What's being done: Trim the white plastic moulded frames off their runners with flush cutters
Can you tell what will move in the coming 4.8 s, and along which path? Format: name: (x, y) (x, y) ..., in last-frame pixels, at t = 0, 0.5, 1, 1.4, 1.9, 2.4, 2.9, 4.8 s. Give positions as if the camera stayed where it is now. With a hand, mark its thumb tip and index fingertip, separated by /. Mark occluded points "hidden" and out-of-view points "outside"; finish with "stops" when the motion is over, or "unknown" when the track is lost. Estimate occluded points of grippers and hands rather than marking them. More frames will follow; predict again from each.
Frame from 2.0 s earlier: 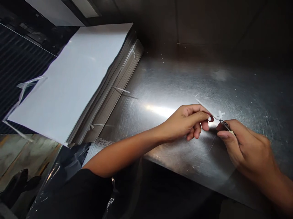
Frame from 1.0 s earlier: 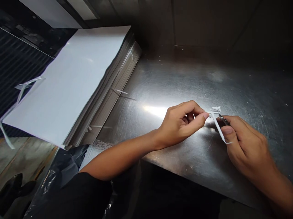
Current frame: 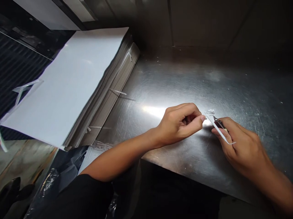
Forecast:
white plastic runner: (212, 119) (212, 118) (213, 115) (210, 115) (206, 120) (207, 124) (209, 125) outside
left hand: (211, 120)/(200, 123) (213, 121)/(199, 124) (214, 119)/(204, 112) (209, 109)/(203, 110) (209, 111)/(207, 112) (211, 114)/(208, 117) (215, 118)/(207, 120) (206, 115)/(202, 112)
right hand: (216, 126)/(218, 133) (214, 124)/(221, 135) (218, 124)/(222, 133) (217, 123)/(215, 125) (217, 125)/(215, 120) (212, 128)/(215, 126) (211, 131)/(217, 135) unknown

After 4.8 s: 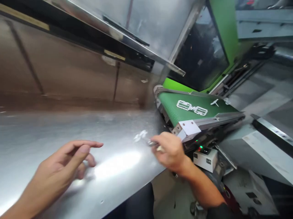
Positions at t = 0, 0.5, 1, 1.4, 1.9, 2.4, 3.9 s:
flush cutters with pale yellow handles: (155, 145) outside (208, 105) (216, 90) (138, 120) (138, 138) (141, 122)
white plastic runner: (192, 108) (192, 108) (192, 108) (191, 90) (96, 117) (97, 129) (99, 129)
white moulded plastic frame: (184, 105) (184, 105) (184, 105) (180, 84) (70, 113) (72, 133) (63, 139)
white moulded plastic frame: (201, 111) (201, 111) (201, 111) (201, 98) (115, 121) (120, 126) (121, 126)
right hand: (154, 143)/(151, 142) outside (203, 105)/(205, 107) (202, 93)/(205, 96) (128, 120)/(125, 121) (128, 134)/(125, 129) (131, 128)/(133, 121)

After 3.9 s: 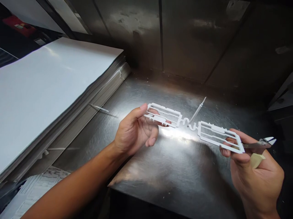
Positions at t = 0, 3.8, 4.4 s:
flush cutters with pale yellow handles: (259, 148) (197, 155) (243, 142)
white plastic runner: (189, 123) (148, 178) (189, 131)
white moulded plastic frame: (163, 115) (124, 195) (163, 130)
white moulded plastic frame: (220, 137) (171, 165) (211, 135)
left hand: (150, 105)/(158, 117) (187, 146)/(178, 173) (151, 100)/(174, 126)
right hand: (232, 148)/(234, 131) (181, 168)/(181, 150) (223, 140)/(225, 128)

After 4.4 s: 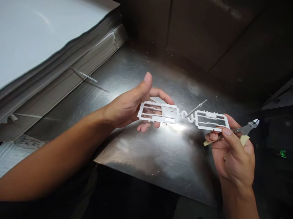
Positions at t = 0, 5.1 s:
flush cutters with pale yellow handles: (244, 131) (210, 137)
white plastic runner: (188, 116) (194, 103)
white moulded plastic frame: (159, 113) (169, 107)
white moulded plastic frame: (212, 121) (225, 100)
left hand: (152, 71)/(173, 108) (177, 105)/(177, 98)
right hand: (223, 127)/(226, 116) (209, 138)/(201, 128)

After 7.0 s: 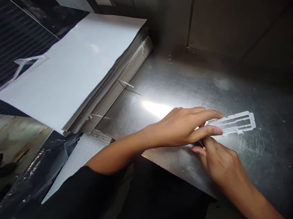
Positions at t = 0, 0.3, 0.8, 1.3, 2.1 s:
flush cutters with pale yellow handles: (202, 143) (199, 139) (228, 132) (232, 128) (232, 130)
white plastic runner: hidden (198, 132) (223, 119) (246, 111) (246, 118)
white moulded plastic frame: hidden (177, 142) (177, 143) (183, 145) (186, 147)
white moulded plastic frame: (232, 125) (224, 116) (200, 102) (209, 109) (211, 116)
left hand: (222, 130)/(220, 117) (222, 124)/(211, 119) (228, 118)/(208, 123) (223, 118)/(217, 124) (226, 127)/(219, 131)
right hand: (196, 147)/(201, 143) (196, 147)/(205, 148) (222, 138)/(220, 137) (232, 133)/(218, 127) (228, 133)/(248, 108)

